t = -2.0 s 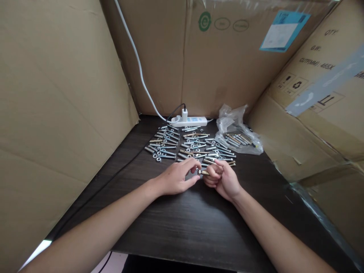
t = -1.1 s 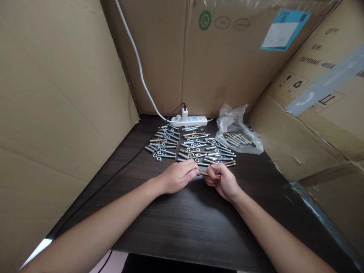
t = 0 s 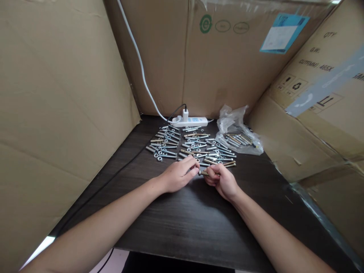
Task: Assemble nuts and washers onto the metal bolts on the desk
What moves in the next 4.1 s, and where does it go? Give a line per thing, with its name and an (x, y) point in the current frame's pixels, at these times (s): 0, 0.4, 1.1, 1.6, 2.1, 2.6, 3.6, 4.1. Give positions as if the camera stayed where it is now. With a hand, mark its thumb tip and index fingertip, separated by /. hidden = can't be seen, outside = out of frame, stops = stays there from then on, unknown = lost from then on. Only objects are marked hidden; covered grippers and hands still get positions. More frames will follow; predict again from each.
brass-colored bolt: (205, 173) (205, 173) (202, 167) (230, 138) (242, 137) hidden hidden hidden
small hex nut: (200, 172) (200, 173) (196, 165) (225, 136) hidden hidden hidden hidden
long silver bolt: hidden hidden hidden hidden hidden (183, 162) (193, 156) (193, 163)
left hand: (198, 171)/(200, 172) (196, 177)/(201, 169) (197, 171)/(197, 170) (189, 162)/(193, 159) (182, 159)/(185, 159) (176, 159)/(180, 159) (186, 159)/(187, 155) (191, 166)/(192, 164)
right hand: (211, 166)/(220, 179) (210, 167)/(220, 179) (209, 165)/(208, 173) (228, 143)/(227, 142) (241, 139)/(240, 137) (206, 167)/(205, 166) (207, 164)/(206, 161) (201, 168)/(199, 163)

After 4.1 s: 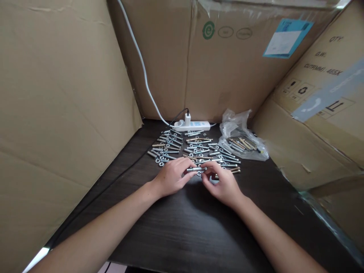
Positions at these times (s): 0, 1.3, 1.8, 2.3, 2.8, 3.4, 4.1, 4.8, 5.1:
long silver bolt: (197, 169) (202, 161) (204, 161) (200, 165) (209, 164) (199, 167) (200, 167) (207, 174) (209, 173)
thin silver washer: (199, 174) (199, 174) (199, 174) (197, 174) (195, 169) (193, 163) (195, 163) (200, 172) hidden
left hand: (195, 173)/(196, 170) (193, 171)/(197, 168) (189, 174)/(196, 171) (194, 179)/(198, 175) (197, 177)/(197, 176) (191, 164)/(196, 161) (192, 166)/(195, 163) (195, 176)/(199, 172) (186, 171)/(190, 169)
right hand: (205, 175)/(202, 169) (209, 167)/(204, 162) (208, 168)/(204, 163) (203, 171)/(200, 169) (208, 167)/(205, 164) (203, 173)/(200, 172) (204, 172)/(201, 171) (202, 177)/(201, 173) (204, 175)/(205, 172)

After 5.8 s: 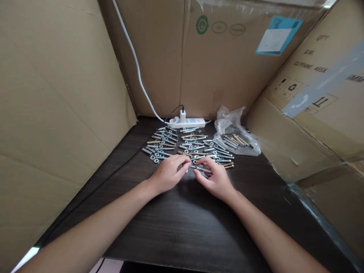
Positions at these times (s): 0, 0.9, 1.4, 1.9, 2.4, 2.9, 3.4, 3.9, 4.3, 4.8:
silver hex nut: hidden hidden (185, 171) (193, 167) (193, 168) stops
left hand: (190, 164)/(191, 167) (191, 170)/(192, 170) (187, 174)/(187, 171) (191, 174)/(194, 169) (191, 175)/(192, 167) (192, 176)/(196, 165) (191, 173)/(195, 168) stops

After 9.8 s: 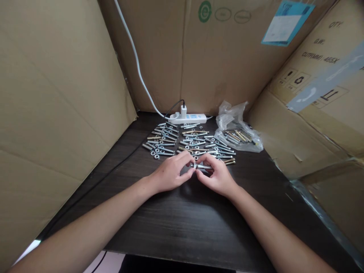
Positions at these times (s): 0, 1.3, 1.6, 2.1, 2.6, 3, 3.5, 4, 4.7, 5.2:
long silver bolt: (201, 167) (196, 159) (226, 138) (234, 136) hidden hidden hidden hidden hidden hidden
silver hex nut: (195, 166) (191, 159) (222, 135) hidden hidden hidden hidden hidden hidden hidden
left hand: (193, 170)/(194, 168) (188, 162)/(190, 158) (183, 157)/(187, 156) (176, 152)/(178, 155) (157, 147)/(163, 149) (140, 156)/(151, 151) (145, 154)/(148, 153) (155, 156)/(157, 153) (158, 157)/(154, 157) (162, 161)/(158, 162)
right hand: (198, 172)/(198, 167) (202, 164)/(197, 160) (226, 142)/(223, 139) (236, 139)/(235, 136) (206, 162)/(203, 163) (204, 165)/(201, 166) (204, 166)/(200, 166) (203, 167)/(200, 168) stops

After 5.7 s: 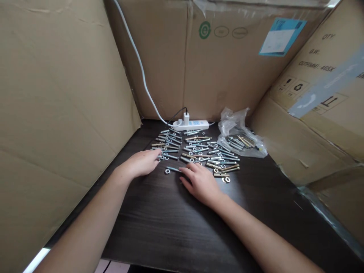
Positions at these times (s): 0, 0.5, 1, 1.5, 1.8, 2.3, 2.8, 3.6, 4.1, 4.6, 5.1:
long silver bolt: (175, 169) (196, 165) (195, 168) (195, 168) (194, 169) (194, 168) (193, 165) (191, 159) (192, 165) (193, 176) (195, 170)
silver hex nut: (167, 171) (167, 171) (167, 171) (169, 177) (178, 178) (183, 180) stops
flat silver washer: hidden hidden (163, 168) (172, 172) (175, 173) (183, 175) (183, 175) (183, 175) (185, 172) (187, 169) (189, 166)
left hand: (159, 162)/(159, 163) (159, 163)/(160, 164) (162, 167)/(158, 169) (166, 178)/(170, 173) (176, 177)/(176, 177) (180, 167)/(183, 166) (185, 167)/(188, 165) (186, 160)/(186, 158) (191, 167)/(191, 165) (196, 180)/(198, 178) (191, 167)/(192, 169)
right hand: (184, 178)/(181, 172) (207, 170)/(204, 169) (206, 171)/(204, 171) (206, 170)/(204, 170) (206, 172)/(203, 171) (205, 171)/(202, 170) (205, 170)/(202, 169) (206, 166)/(204, 165) (203, 169)/(201, 169) (197, 178)/(194, 179) (199, 173)/(197, 173)

